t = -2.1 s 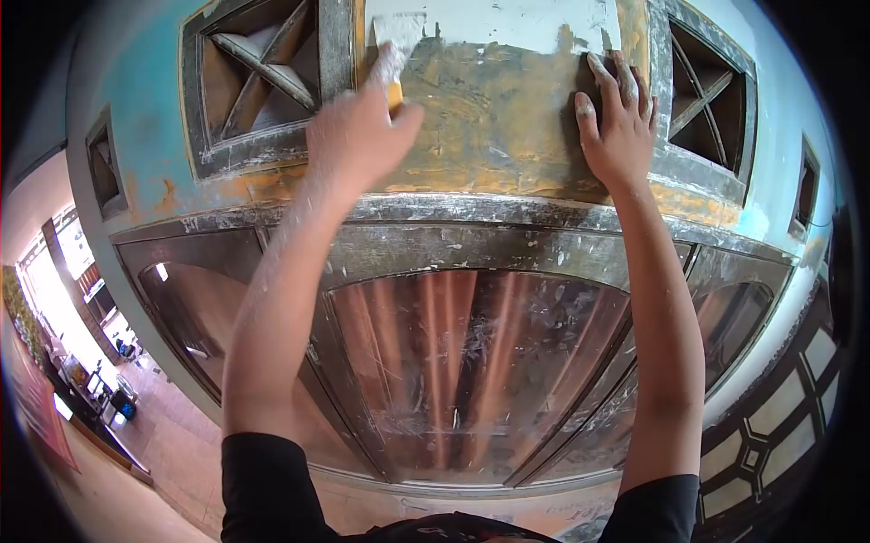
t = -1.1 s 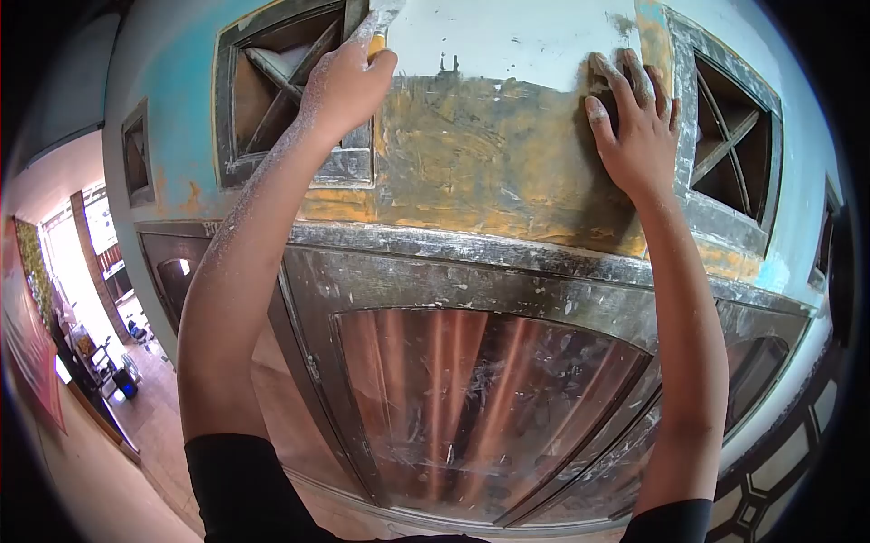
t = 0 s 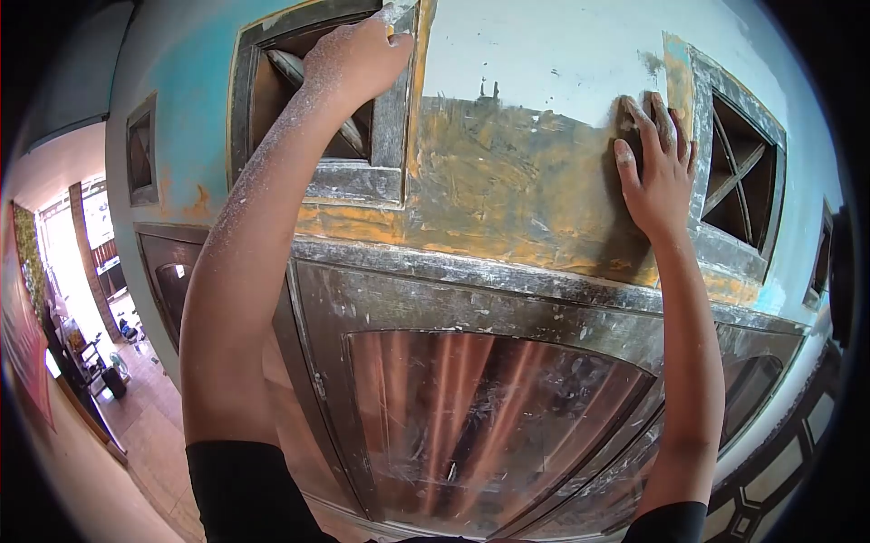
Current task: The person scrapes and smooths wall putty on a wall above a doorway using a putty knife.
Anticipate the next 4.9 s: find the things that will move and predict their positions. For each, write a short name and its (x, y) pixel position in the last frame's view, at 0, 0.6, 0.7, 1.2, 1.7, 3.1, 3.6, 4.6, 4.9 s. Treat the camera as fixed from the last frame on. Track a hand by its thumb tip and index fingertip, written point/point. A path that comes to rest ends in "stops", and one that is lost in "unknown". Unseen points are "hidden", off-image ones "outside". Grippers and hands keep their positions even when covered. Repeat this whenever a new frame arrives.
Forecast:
putty knife with yellow handle: (393, 19) (403, 14) (403, 13) outside hidden outside outside (569, 56) (588, 68)
left hand: (399, 41)/(376, 36) (407, 37)/(375, 39) (408, 32)/(375, 32) (395, 3)/(365, 0) outside (488, 19)/(451, 15) (516, 2)/outside (568, 71)/(541, 31) (597, 116)/(565, 40)

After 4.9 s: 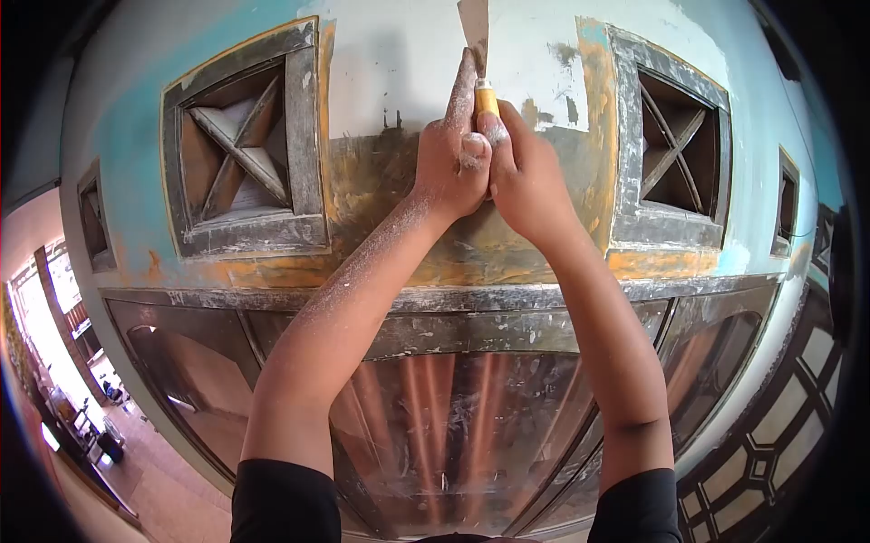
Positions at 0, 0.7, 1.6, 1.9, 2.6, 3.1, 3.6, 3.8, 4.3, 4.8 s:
putty knife with yellow handle: (483, 80) (562, 55) (482, 3) (486, 0) outside outside hidden hidden hidden hidden
left hand: (487, 137)/(458, 53) (489, 104)/(478, 52) unknown
right hand: (487, 118)/(480, 123) (554, 85)/(567, 79) (484, 16)/(493, 7) (490, 8)/(501, 1) outside outside outside outside outside outside

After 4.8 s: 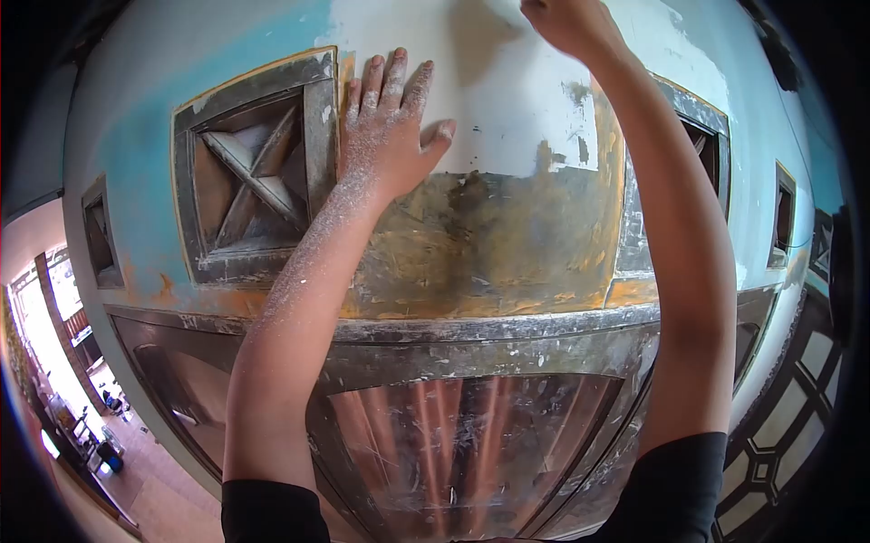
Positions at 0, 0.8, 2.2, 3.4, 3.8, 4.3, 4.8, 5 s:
putty knife with yellow handle: hidden (568, 20) hidden (627, 59) (650, 55) (624, 68) (598, 84) (596, 63)
right hand: outside (570, 33)/(582, 27) outside (629, 70)/(638, 52) (649, 58)/(654, 50) (624, 88)/(631, 68) (601, 108)/(608, 87) (599, 86)/(607, 67)

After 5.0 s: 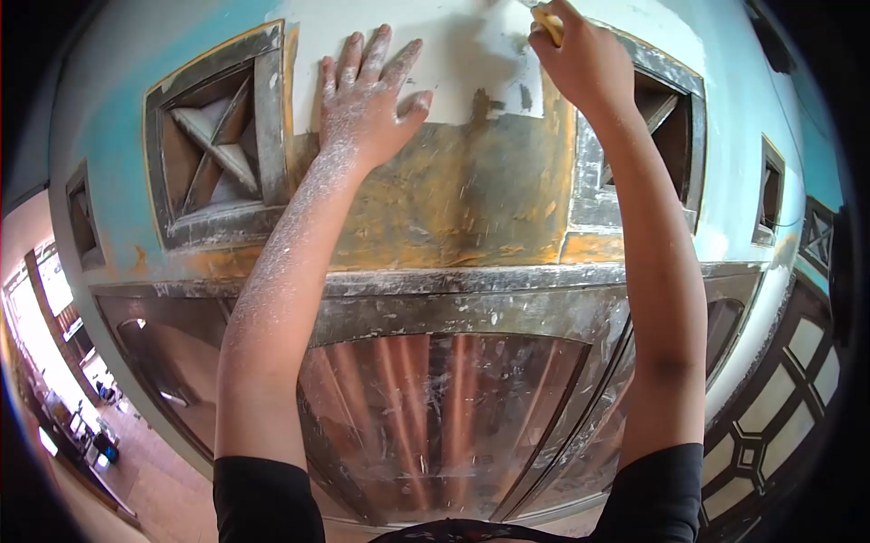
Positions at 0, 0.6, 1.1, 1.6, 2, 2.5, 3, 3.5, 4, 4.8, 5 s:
putty knife with yellow handle: (536, 11) (522, 36) (514, 17) (536, 28) (575, 22) (606, 22) (625, 31) (657, 46) (689, 52) (696, 59) (646, 53)
right hand: (538, 32)/(550, 15) (525, 65)/(534, 46) (513, 45)/(525, 28) (538, 62)/(549, 45) (575, 43)/(589, 27) (604, 37)/(616, 25) (623, 46)/(634, 34) (654, 57)/(666, 49) (687, 60)/(694, 59) (699, 66)/(703, 63) (644, 69)/(652, 60)

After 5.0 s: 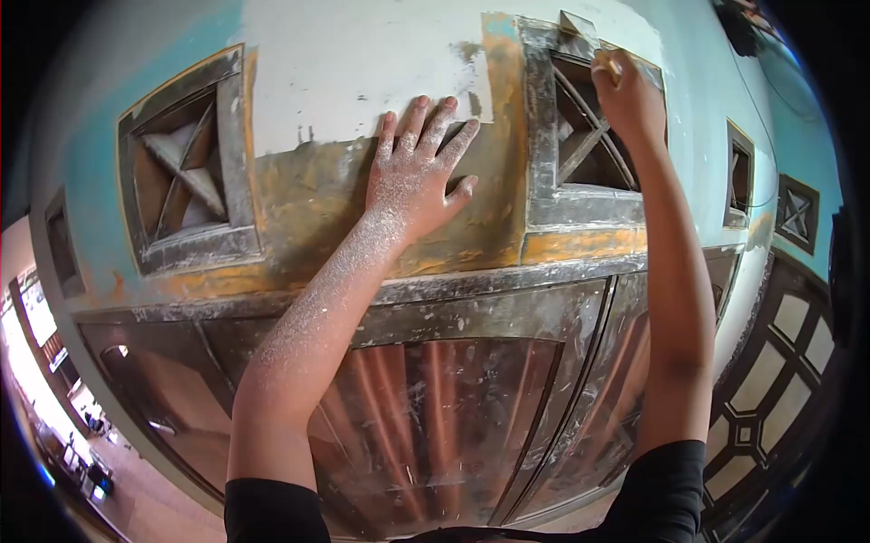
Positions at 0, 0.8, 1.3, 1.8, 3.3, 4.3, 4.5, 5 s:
putty knife with yellow handle: (597, 49) (320, 184) (256, 172) (273, 178) (288, 222) (284, 212) (281, 201) (295, 212)
left hand: (463, 176)/(470, 118) (331, 202)/(327, 162) (274, 204)/(252, 171) (283, 197)/(264, 159) (307, 250)/(273, 194) (304, 243)/(274, 186) (301, 234)/(269, 176) (315, 244)/(281, 188)
right hand: (596, 65)/(604, 55) (342, 236)/(345, 196) (432, 146)/(444, 103) unknown

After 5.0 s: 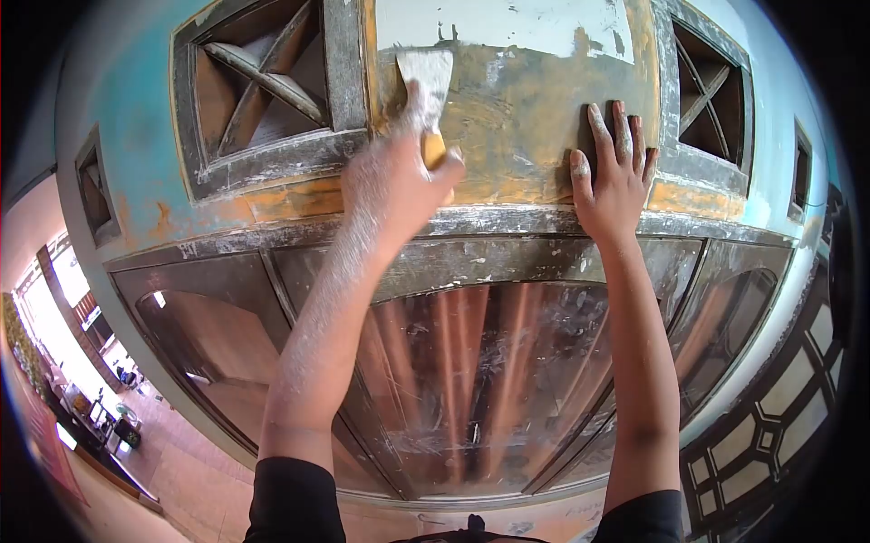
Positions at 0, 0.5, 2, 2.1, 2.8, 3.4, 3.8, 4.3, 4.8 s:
putty knife with yellow handle: (430, 114) (429, 106) (443, 95) (445, 98) (503, 123) (512, 95) (585, 143) (585, 152) (574, 150)
left hand: (455, 152)/(409, 87) (453, 143)/(408, 74) (471, 128)/(427, 64) (474, 134)/(425, 72) (522, 164)/(482, 85) (541, 132)/(495, 62) (604, 169)/(563, 108) (589, 195)/(581, 126) unknown

